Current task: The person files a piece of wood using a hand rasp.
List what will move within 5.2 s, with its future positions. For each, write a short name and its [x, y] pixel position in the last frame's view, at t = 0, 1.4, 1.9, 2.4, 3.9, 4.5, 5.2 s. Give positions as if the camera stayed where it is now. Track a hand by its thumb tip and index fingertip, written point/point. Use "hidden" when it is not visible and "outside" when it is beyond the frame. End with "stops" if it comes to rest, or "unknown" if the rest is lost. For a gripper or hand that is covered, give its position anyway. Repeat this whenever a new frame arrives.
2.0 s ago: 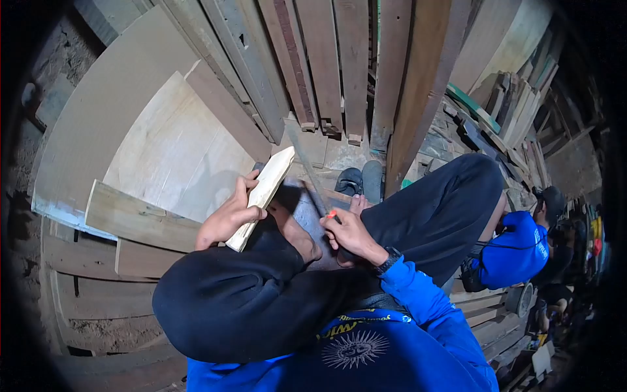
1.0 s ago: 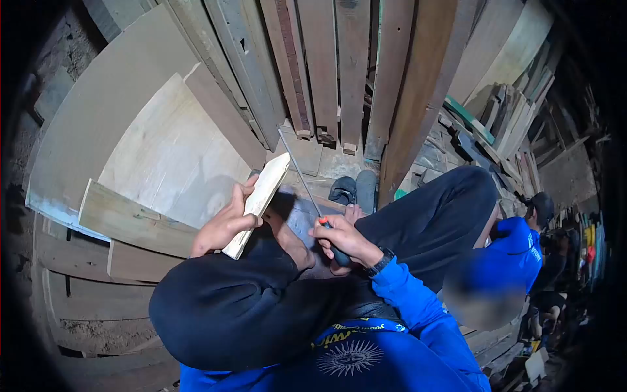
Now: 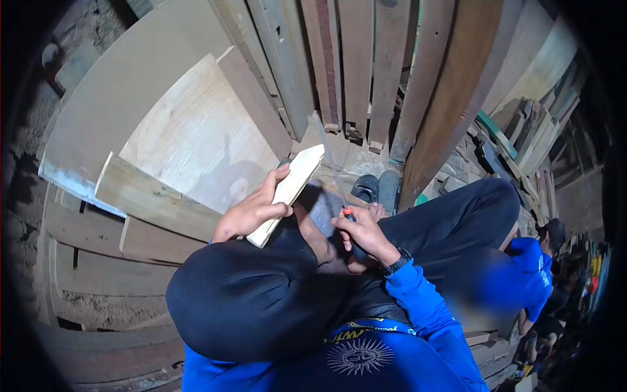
small pale wooden board: [287, 193] [300, 184] [348, 186] [358, 188] [368, 211] [331, 183] [355, 175]
hand rasp with red and black handle: [337, 186] [353, 149] [400, 152] [409, 155] [428, 165] [430, 108] [447, 135]
left hand: [289, 208]/[286, 170] [228, 158]/[248, 160] [222, 161]/[225, 132] [148, 225]/[201, 234] [235, 363]/[249, 335] [229, 244]/[218, 208] [325, 257]/[322, 225]
right hand: [333, 217]/[341, 225] [329, 164]/[325, 166] [378, 168]/[378, 174] [388, 172]/[387, 177] [408, 182]/[400, 185] [396, 130]/[383, 134] [410, 147]/[412, 153]

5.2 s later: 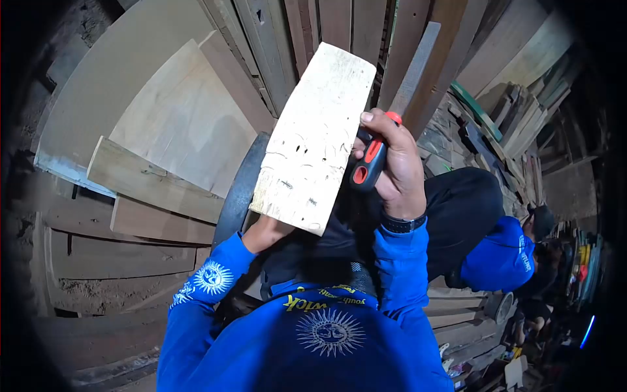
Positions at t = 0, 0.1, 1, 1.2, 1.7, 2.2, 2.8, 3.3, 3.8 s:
small pale wooden board: [315, 137] [312, 140] [292, 162] [286, 168] [280, 176] [272, 183] [274, 182] [276, 184] [275, 187]
hand rasp with red and black handle: [402, 100] [396, 105] [364, 110] [353, 116] [340, 122] [324, 128] [322, 127] [325, 128] [319, 131]
left hand: [300, 224]/[297, 193] [309, 210]/[306, 178] unknown
right hand: [366, 112]/[369, 117] [360, 119]/[365, 125] [328, 138]/[333, 147] [320, 143]/[327, 152] [312, 149]/[319, 156] [298, 157]/[305, 163] [298, 158]/[303, 167] [300, 159]/[302, 167] [295, 163]/[298, 168]

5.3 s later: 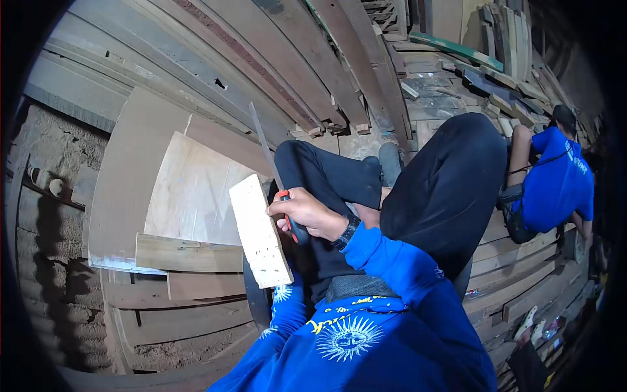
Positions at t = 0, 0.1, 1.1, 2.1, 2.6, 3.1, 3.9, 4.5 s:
small pale wooden board: [259, 232] [259, 231] [261, 225] [279, 191] [279, 197] [278, 201] [275, 204] [275, 205]
hand rasp with red and black handle: [276, 174] [277, 173] [282, 163] [322, 129] [314, 138] [307, 146] stops
right hand: [268, 207]/[272, 210] [268, 206]/[273, 209] [273, 199]/[276, 203] [301, 161]/[311, 166] unknown

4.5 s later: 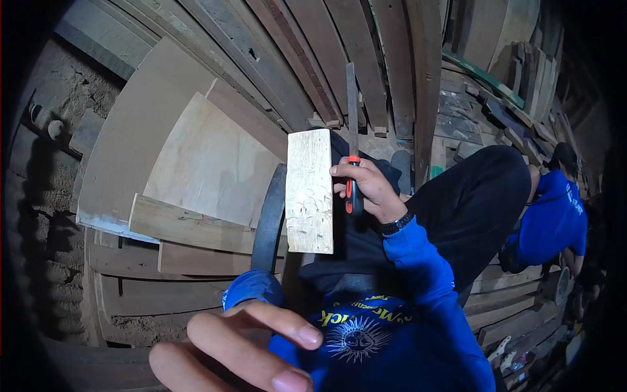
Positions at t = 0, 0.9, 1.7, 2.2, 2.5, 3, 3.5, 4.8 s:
small pale wooden board: [310, 191] [307, 194] [310, 181] [292, 181] [280, 184] [224, 168] [232, 165] [238, 148]
hand rasp with red and black handle: [353, 138] [350, 141] [353, 130] [309, 148] [306, 153] [294, 155] [295, 183] [264, 170]
left hand: outside outside/[260, 361] [299, 128]/[315, 140] [264, 123]/[288, 131] [251, 124]/[274, 137] [182, 153]/[207, 158] [200, 143]/[216, 144] [231, 135]/[217, 145]
right hand: [334, 165]/[340, 169] [330, 168]/[337, 173] [336, 160]/[343, 168] [315, 181]/[329, 181] [311, 181]/[323, 178] [305, 190]/[307, 185] [297, 221]/[300, 218] [262, 213]/[265, 207]

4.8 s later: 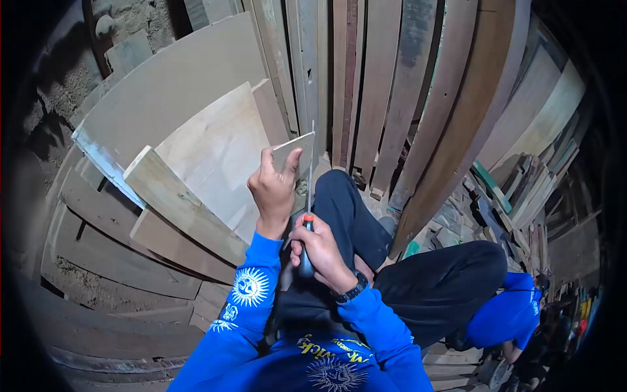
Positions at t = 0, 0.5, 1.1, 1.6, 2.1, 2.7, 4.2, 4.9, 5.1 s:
small pale wooden board: [296, 162] [296, 157] [289, 171] [276, 169] [263, 168] [264, 171] [255, 175] stops
hand rasp with red and black handle: [310, 194] [313, 198] [368, 220] [369, 227] [307, 218] [268, 206] [259, 208] stops
left hand: [298, 147]/[275, 148] [305, 147]/[280, 145] [295, 142]/[272, 139] [269, 139]/[254, 135] [250, 139]/[244, 131] [255, 149]/[251, 143] [241, 147]/[247, 144] stops
right hand: [290, 232]/[296, 228] [301, 225]/[306, 223] [353, 252]/[360, 248] [365, 267]/[368, 263] [321, 253]/[324, 243] [286, 238]/[288, 221] outside outside outside

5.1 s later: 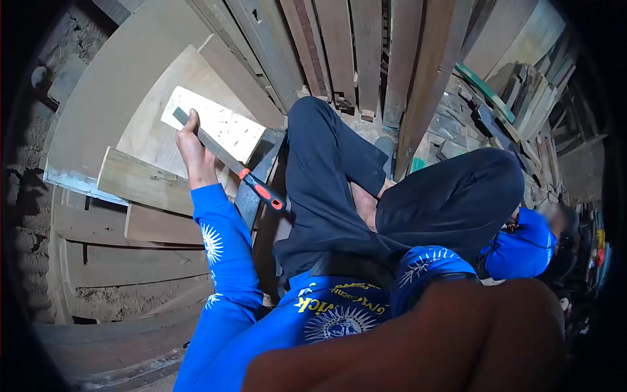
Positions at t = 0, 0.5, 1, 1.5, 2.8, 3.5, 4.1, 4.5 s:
right hand: [351, 384]/[319, 369] outside/[303, 386] outside/[297, 390] outside/[299, 389] outside outside outside/[115, 386] outside

